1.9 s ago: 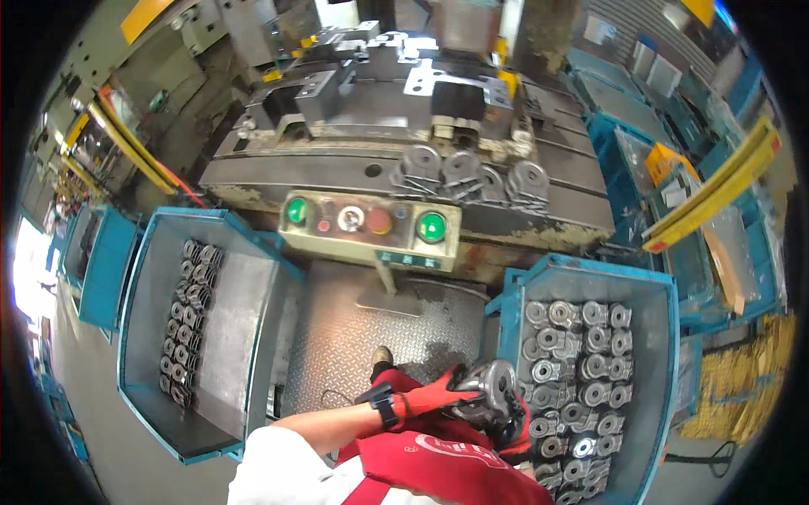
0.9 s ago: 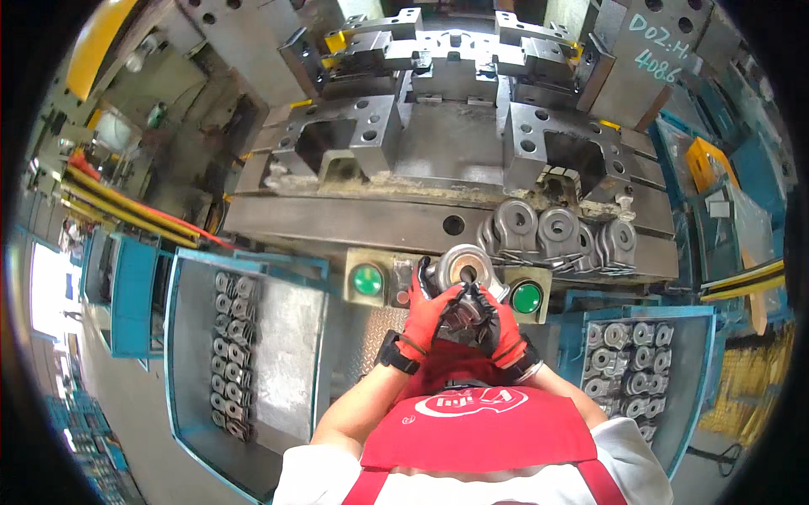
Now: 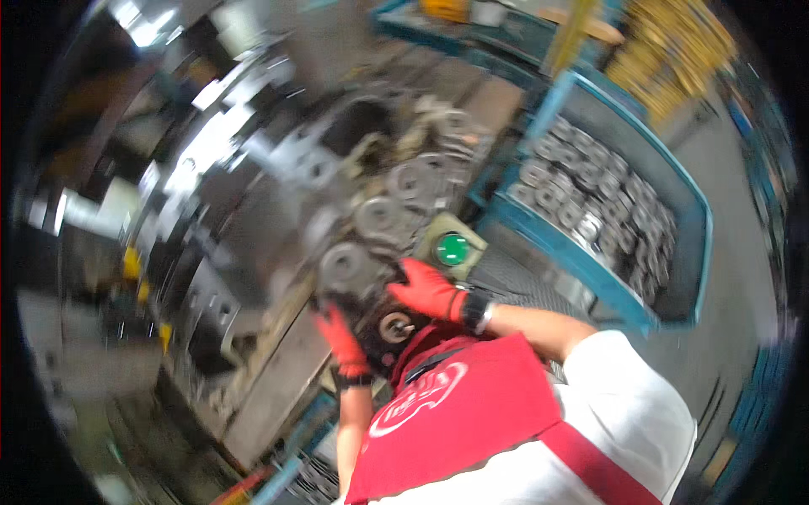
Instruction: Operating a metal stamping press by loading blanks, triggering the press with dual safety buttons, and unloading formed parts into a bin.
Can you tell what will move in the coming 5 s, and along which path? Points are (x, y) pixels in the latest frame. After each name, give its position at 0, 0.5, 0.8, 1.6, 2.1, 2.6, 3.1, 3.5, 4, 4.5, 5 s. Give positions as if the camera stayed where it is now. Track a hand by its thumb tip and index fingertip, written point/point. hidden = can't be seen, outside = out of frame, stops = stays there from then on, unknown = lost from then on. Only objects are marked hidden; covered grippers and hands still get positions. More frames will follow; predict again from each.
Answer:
stack of stamped metal brackets: (354, 274) (341, 276) (341, 280) (341, 291) stops
round stamped metal bracket: hidden hidden (333, 253) (237, 239) (185, 163) (181, 164) stops
left hand: (326, 307)/(317, 303) (375, 311)/(353, 297) (363, 301)/(337, 300) (310, 410)/(296, 408) (328, 442)/(322, 439) (347, 436)/(344, 433) (354, 413)/(346, 408) (361, 380)/(345, 384) (362, 384)/(346, 392) (358, 380)/(342, 386) (342, 347)/(308, 339)
right hand: (384, 291)/(390, 271) (346, 293)/(341, 246) (345, 242)/(324, 223) (271, 263)/(235, 195) (177, 180)/(182, 121) (204, 164)/(206, 156) (261, 291)/(228, 243) (460, 248)/(472, 218) (458, 258)/(465, 222) stops

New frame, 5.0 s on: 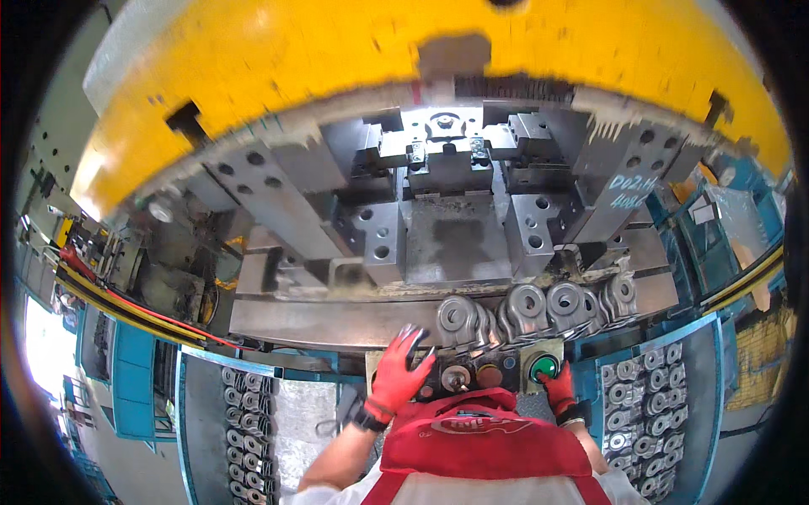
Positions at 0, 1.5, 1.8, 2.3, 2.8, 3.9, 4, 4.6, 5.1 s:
round stamped metal bracket: (445, 125) (345, 340) (313, 315) (311, 317) stops
round stamped metal bracket: hidden hidden hidden hidden (409, 346) (431, 328) (442, 330) (436, 135) (442, 130)
left hand: (431, 357)/(416, 329) (366, 359)/(324, 327) (330, 329)/(296, 308) (330, 333)/(298, 321) (348, 352)/(330, 333) (412, 345)/(410, 345) (418, 347)/(420, 345) (340, 332)/(347, 324) (316, 348)/(323, 343)
right hand: (537, 378)/(565, 360) (459, 355)/(464, 315) (453, 342)/(464, 305) (464, 333)/(456, 294) (459, 326)/(464, 289) (465, 346)/(472, 328) (456, 348)/(456, 326) (429, 162)/(472, 126) (430, 141)/(442, 127)

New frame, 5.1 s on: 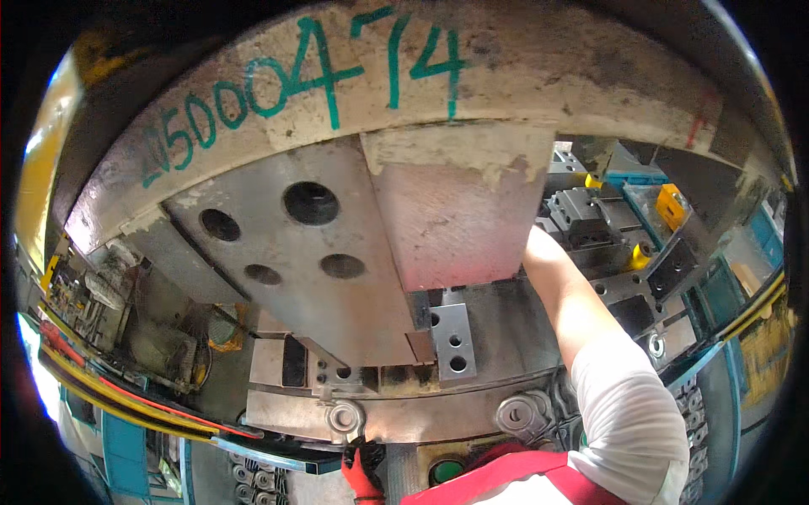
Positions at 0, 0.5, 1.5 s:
left hand: (360, 447)/(366, 440) (362, 456)/(359, 450) (429, 469)/(402, 459)
right hand: (470, 218)/(477, 200) (465, 277)/(488, 232) (575, 438)/(605, 417)

